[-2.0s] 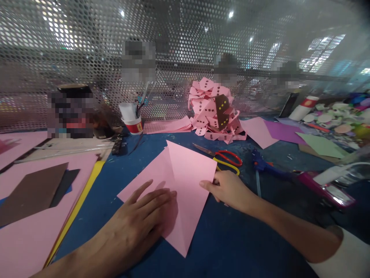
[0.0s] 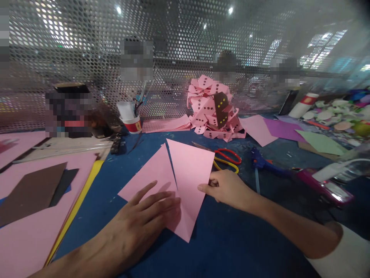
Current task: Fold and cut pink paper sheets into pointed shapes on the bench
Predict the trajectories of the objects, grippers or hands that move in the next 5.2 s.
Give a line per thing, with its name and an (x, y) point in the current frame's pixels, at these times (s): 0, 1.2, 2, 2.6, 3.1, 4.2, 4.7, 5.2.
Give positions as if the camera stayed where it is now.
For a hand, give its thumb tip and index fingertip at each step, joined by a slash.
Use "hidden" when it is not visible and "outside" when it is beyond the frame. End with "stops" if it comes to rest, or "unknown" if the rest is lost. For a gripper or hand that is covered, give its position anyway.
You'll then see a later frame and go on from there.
pink paper triangle: (191, 178) (193, 170) (191, 173) (189, 174) (190, 173) (189, 171) (192, 171) (189, 172)
left hand: (165, 217)/(182, 211) (166, 222)/(185, 214) (168, 223)/(182, 214) (171, 224)/(185, 214) (174, 239)/(187, 217) (174, 241)/(189, 218) (175, 240)/(190, 221) (175, 243)/(191, 223)

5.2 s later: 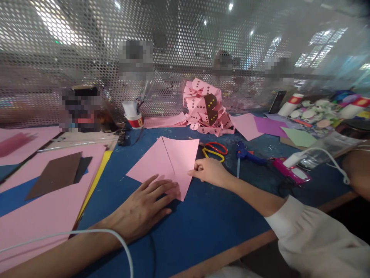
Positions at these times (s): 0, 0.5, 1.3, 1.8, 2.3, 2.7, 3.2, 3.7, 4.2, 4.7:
pink paper triangle: (182, 160) (184, 160) (187, 158) (186, 158) (188, 157) (191, 157) (186, 156) (182, 159) (176, 152) (169, 155)
pink paper triangle: (156, 168) (155, 167) (156, 167) (156, 166) (156, 167) (155, 167) (154, 166) (154, 163) (153, 156) (143, 166)
left hand: (170, 208)/(182, 194) (169, 210)/(180, 195) (169, 211)/(182, 198) (168, 211)/(183, 199) (168, 211)/(183, 199) (168, 212)/(183, 199) (164, 201)/(175, 191) (164, 191)/(170, 180) (161, 169)/(166, 169) (152, 157)/(152, 164)
right hand: (189, 172)/(198, 176) (193, 172)/(200, 177) (193, 174)/(201, 177) (189, 175)/(197, 178) (191, 178)/(198, 181) (193, 178)/(200, 182) (190, 169)/(195, 175) (188, 162)/(192, 169) (198, 159)/(193, 157) (210, 152)/(208, 149)

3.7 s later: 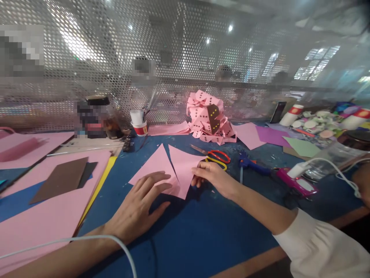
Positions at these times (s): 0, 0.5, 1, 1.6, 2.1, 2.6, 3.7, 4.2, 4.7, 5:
pink paper triangle: (186, 167) (180, 159) (175, 161) (176, 160) (174, 159) (174, 158) (176, 162) stops
pink paper triangle: (158, 170) (158, 163) (150, 171) (150, 172) (149, 172) (148, 170) (153, 180) stops
red and yellow scissors: (212, 157) (212, 157) (207, 157) (210, 158) (214, 150) (185, 187) (181, 189) stops
left hand: (166, 199)/(172, 188) (165, 176)/(169, 176) (157, 163)/(156, 171) (157, 166)/(155, 169) (152, 162)/(151, 166) (150, 160)/(151, 163) (158, 168)/(155, 169) (160, 170)/(159, 169) stops
right hand: (191, 169)/(194, 177) (201, 167)/(196, 165) (213, 160)/(211, 157) (215, 161)/(216, 157) (206, 159)/(204, 157) (188, 201)/(186, 199) (183, 202)/(183, 201) stops

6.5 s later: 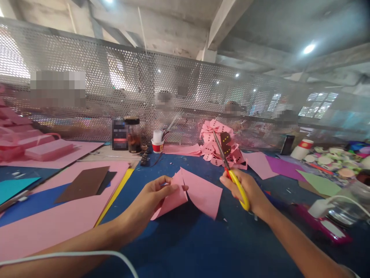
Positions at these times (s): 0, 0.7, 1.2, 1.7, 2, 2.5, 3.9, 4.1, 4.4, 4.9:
pink paper triangle: (202, 193) (204, 204) stops
pink paper triangle: (172, 198) (174, 208) (172, 211) stops
red and yellow scissors: (230, 173) (228, 180) (227, 180) (227, 180) (227, 180) (226, 180) (230, 183) stops
left hand: (183, 185)/(176, 187) (186, 236)/(204, 219) (188, 240)/(203, 223) (189, 241)/(204, 223) (190, 242)/(204, 223) (189, 241)/(204, 222) (189, 239)/(202, 224) stops
right hand: (221, 180)/(225, 184) (227, 182)/(231, 179) (228, 178)/(232, 181) (227, 178)/(231, 180) (226, 178)/(231, 180) (226, 180)/(231, 181) (204, 204)/(198, 193) stops

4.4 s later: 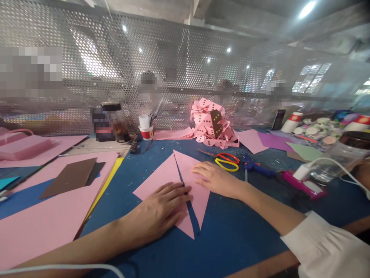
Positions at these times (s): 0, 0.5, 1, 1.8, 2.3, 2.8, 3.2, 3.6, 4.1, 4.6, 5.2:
left hand: (182, 213)/(196, 198) (184, 214)/(196, 199) (184, 214)/(196, 199) (183, 213)/(196, 199) (182, 214)/(195, 198) (183, 212)/(195, 198) (182, 213)/(196, 199) (183, 213)/(196, 199) (181, 212)/(196, 198) (182, 213)/(197, 199) (173, 199)/(185, 184)

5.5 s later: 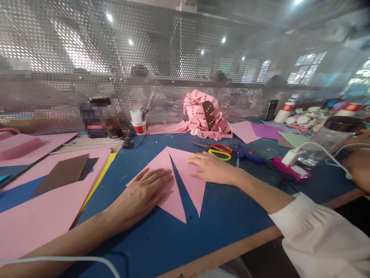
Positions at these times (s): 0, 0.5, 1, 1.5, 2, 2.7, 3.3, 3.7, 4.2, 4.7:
pink paper triangle: (193, 174) (191, 174) (191, 173) (196, 174) (193, 173) (191, 160) (179, 185) (179, 187) (179, 186) (180, 184)
pink paper triangle: (160, 184) (158, 184) (148, 179) (139, 174) stops
left hand: (168, 191)/(176, 177) (163, 190)/(174, 176) (157, 182)/(163, 170) (155, 177)/(161, 166) (154, 181)/(164, 171) (151, 174)/(157, 173) (154, 204)/(162, 203) (159, 206)/(160, 208) (160, 203)/(155, 209) (174, 202)/(171, 207)
right hand: (190, 175)/(186, 165) (187, 193)/(182, 169) (191, 172)/(182, 167) (188, 170)/(185, 162) (184, 181)/(178, 171) (193, 165)/(183, 155) (194, 201)/(190, 194) (194, 201)/(198, 199) (194, 197)/(199, 197) (194, 197)/(199, 195)

